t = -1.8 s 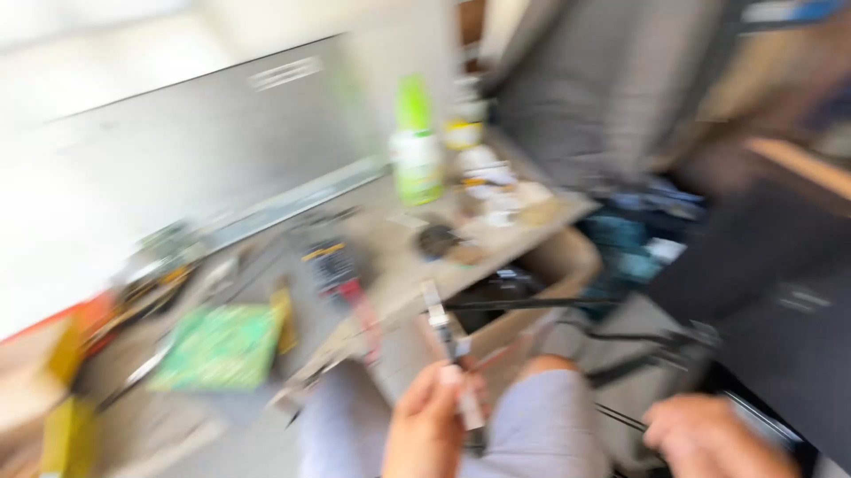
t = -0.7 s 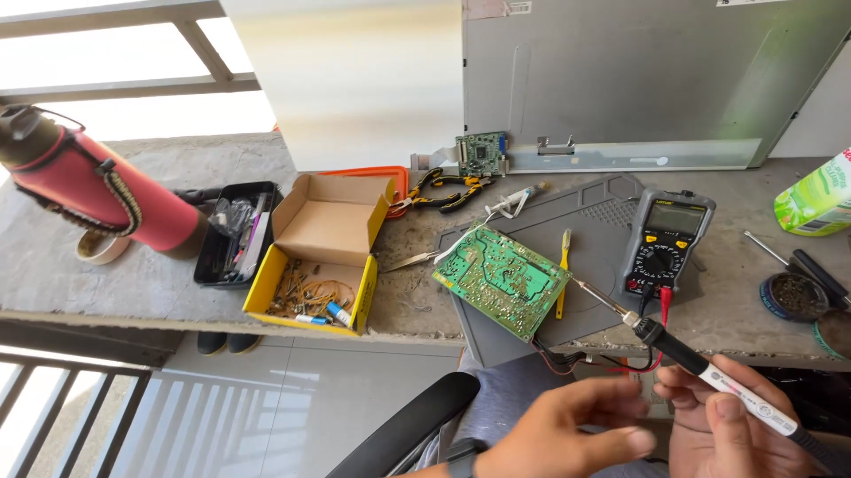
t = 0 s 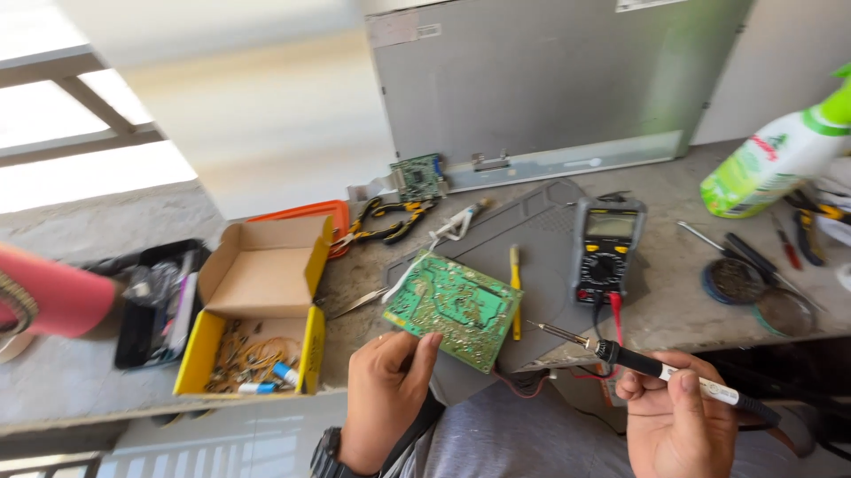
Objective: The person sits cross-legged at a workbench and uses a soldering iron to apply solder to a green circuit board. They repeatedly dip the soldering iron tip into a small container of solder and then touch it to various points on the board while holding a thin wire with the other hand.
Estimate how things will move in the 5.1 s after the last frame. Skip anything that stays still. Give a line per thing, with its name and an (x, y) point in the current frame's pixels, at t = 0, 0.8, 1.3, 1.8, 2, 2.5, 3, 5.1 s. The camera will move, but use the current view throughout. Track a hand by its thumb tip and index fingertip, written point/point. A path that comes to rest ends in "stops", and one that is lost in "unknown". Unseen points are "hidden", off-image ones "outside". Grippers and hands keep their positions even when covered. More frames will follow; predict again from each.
soldering iron: (649, 366) outside outside outside outside outside outside (694, 343)
multimeter with leads: (606, 251) (606, 251) (606, 251) (625, 234) (674, 210) (692, 184) (689, 200) (689, 200)
left hand: (435, 336)/(396, 374) (680, 386)/(676, 338) (766, 327)/(757, 251) (648, 271)/(586, 205) (704, 243)/(638, 177) (727, 219)/(651, 159) (736, 403)/(714, 344) (359, 371)/(374, 344)
right hand: (686, 377)/(662, 360) outside outside outside outside outside outside (709, 356)/(689, 374)

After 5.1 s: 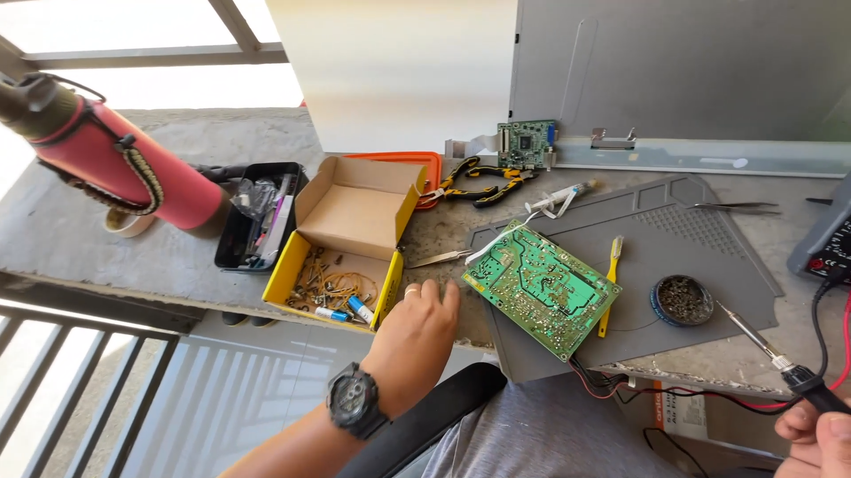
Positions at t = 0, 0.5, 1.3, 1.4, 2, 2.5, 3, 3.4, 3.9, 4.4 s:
soldering iron: (814, 392) (812, 404) (682, 389) (679, 391) (723, 385) (848, 371) (827, 369) (803, 352) stops
thin piece of solder wire: hidden hidden (589, 394) (582, 396) (587, 388) (531, 298) (631, 251) (656, 251) (656, 253) (663, 257)
left hand: (427, 324)/(446, 302) (432, 325)/(436, 322) (578, 415)/(583, 405) (605, 430)/(597, 406) (598, 409)/(601, 394) (537, 301)/(531, 295) (633, 279)/(626, 278) (651, 272)/(647, 273) stops
right hand: (832, 411)/(795, 423) (828, 424)/(833, 405) (621, 415)/(639, 399) (622, 423)/(641, 401) (656, 416)/(693, 388) outside (809, 350)/(804, 350) (781, 327)/(774, 333) stops

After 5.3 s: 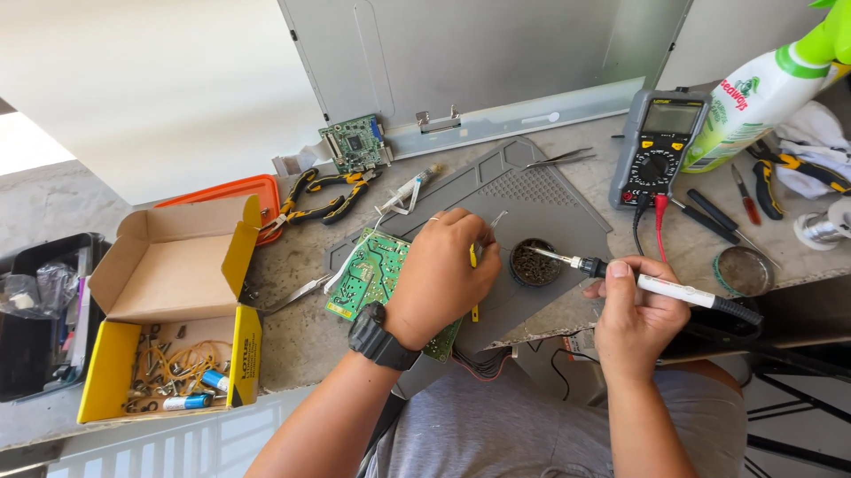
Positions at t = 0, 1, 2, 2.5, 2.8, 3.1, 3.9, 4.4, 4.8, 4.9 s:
soldering iron: (633, 279) (631, 278) (515, 300) (528, 309) (540, 326) (529, 327) (494, 316) stops
large green circuit board: (388, 285) (388, 285) (389, 300) (405, 312) (408, 323) stops
thin piece of solder wire: (496, 222) (364, 227) (314, 307) (327, 311) (332, 313) (354, 298) (344, 287) stops
left hand: (493, 247)/(488, 248) (346, 231)/(344, 237) (326, 322)/(323, 319) (345, 329)/(346, 331) (343, 333)/(339, 333) (359, 311)/(357, 305) (357, 304)/(347, 311) stops
right hand: (620, 263)/(617, 265) (622, 265)/(620, 265) (504, 299)/(509, 285) (525, 315)/(531, 293) (533, 330)/(539, 311) (520, 326)/(525, 308) (481, 312)/(486, 305) stops

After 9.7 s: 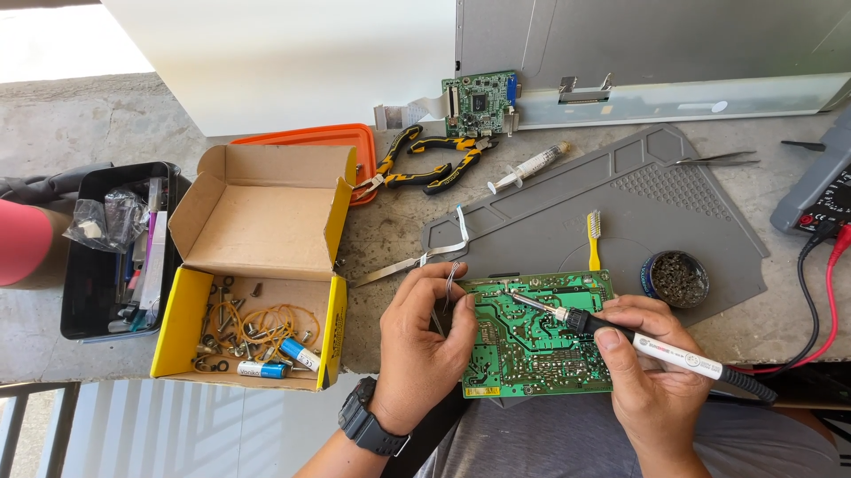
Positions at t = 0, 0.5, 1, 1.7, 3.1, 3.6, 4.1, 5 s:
thin piece of solder wire: (451, 279) (450, 280) hidden hidden (467, 312) stops
left hand: (465, 299)/(462, 304) (466, 298)/(460, 304) (587, 475)/(610, 475) (596, 470)/(583, 455) (471, 314)/(465, 313) stops

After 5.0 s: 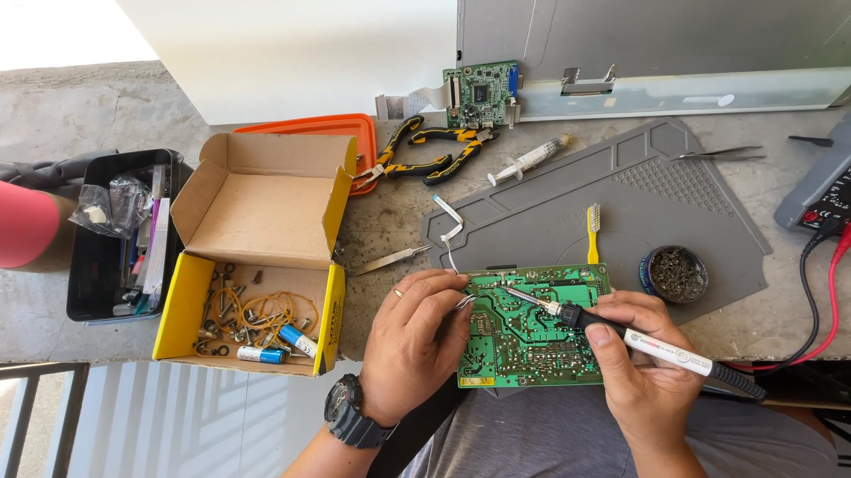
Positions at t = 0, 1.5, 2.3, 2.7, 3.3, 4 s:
thin piece of solder wire: (465, 301) (462, 297) (468, 283) stops
right hand: (598, 325)/(601, 313) (615, 327)/(618, 315) (608, 325)/(609, 315) stops

